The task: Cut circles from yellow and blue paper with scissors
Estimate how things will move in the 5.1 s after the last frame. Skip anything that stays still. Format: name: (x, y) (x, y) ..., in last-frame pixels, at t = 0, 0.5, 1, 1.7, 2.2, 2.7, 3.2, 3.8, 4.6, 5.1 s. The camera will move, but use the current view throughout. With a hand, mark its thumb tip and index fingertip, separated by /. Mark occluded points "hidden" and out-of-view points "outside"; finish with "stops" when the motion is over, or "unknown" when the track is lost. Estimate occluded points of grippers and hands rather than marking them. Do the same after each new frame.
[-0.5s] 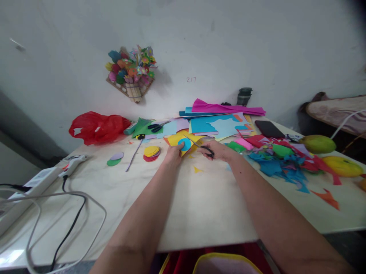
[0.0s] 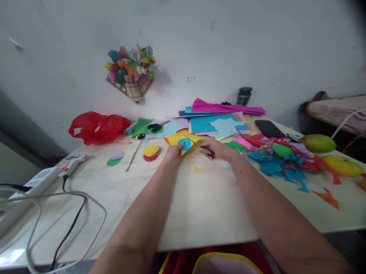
left hand: (185, 142)/(181, 136) (187, 143)/(183, 138) (187, 144)/(185, 140) (191, 144)/(188, 139) (190, 144)/(188, 139) (190, 143)/(187, 139) (190, 144)/(187, 141) (189, 144)/(186, 141) (190, 146)/(188, 143) (191, 146)/(188, 143)

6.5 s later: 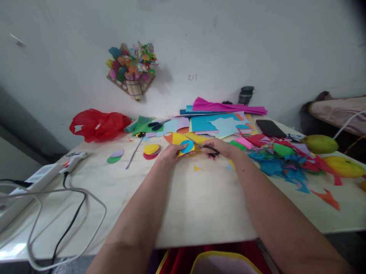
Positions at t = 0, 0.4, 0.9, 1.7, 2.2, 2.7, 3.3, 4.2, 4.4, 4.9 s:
black-handled scissors: (204, 147) (204, 148) (207, 148) (220, 142) (216, 141) hidden hidden (219, 145) stops
yellow paper sheet: (188, 139) (188, 140) (191, 140) (192, 142) (198, 148) (196, 147) (196, 149) (194, 144) (195, 142) (195, 139)
right hand: (198, 151)/(201, 152) (199, 154)/(199, 151) (200, 154)/(201, 153) (215, 138)/(212, 146) (214, 145)/(219, 144) (199, 139)/(205, 148) (191, 140)/(198, 149) (191, 147)/(195, 151) (191, 145)/(195, 149) (193, 141)/(197, 146)

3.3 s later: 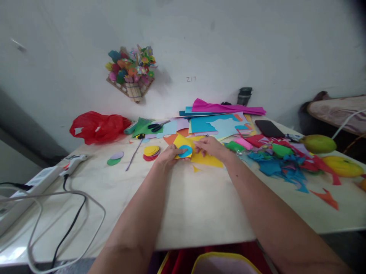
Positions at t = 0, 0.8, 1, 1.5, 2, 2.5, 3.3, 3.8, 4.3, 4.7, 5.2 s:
black-handled scissors: hidden (218, 146) (218, 146) (218, 146) (218, 146) (212, 146) (217, 141) (205, 146) (208, 150) (208, 150) (206, 156)
yellow paper sheet: (195, 151) (194, 145) (194, 144) (194, 140) (193, 141) (195, 145) (195, 146) (192, 147) stops
blue paper circle: (185, 151) (186, 149) (186, 147) (189, 144) (187, 145) (183, 144) (179, 143) stops
right hand: (190, 142)/(197, 150) (190, 149)/(195, 152) (190, 146)/(195, 151) (192, 142)/(196, 147) (194, 142)/(195, 148) (220, 149)/(219, 146) (218, 144)/(218, 142) (202, 145)/(201, 149) (206, 152)/(208, 157) (205, 151)/(207, 157) (203, 158)/(212, 162)

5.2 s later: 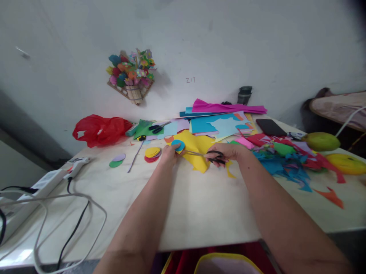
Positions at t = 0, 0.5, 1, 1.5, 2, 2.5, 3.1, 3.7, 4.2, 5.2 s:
black-handled scissors: (206, 156) (207, 151) (203, 151) (198, 149) (197, 150) (195, 150) stops
yellow paper sheet: (193, 148) (194, 149) (194, 149) (196, 148) (197, 144) (201, 142) stops
right hand: (204, 158)/(213, 162) (203, 151)/(206, 158) (196, 148)/(200, 157) (191, 148)/(197, 154) (188, 149)/(196, 154) (186, 147)/(190, 152) stops

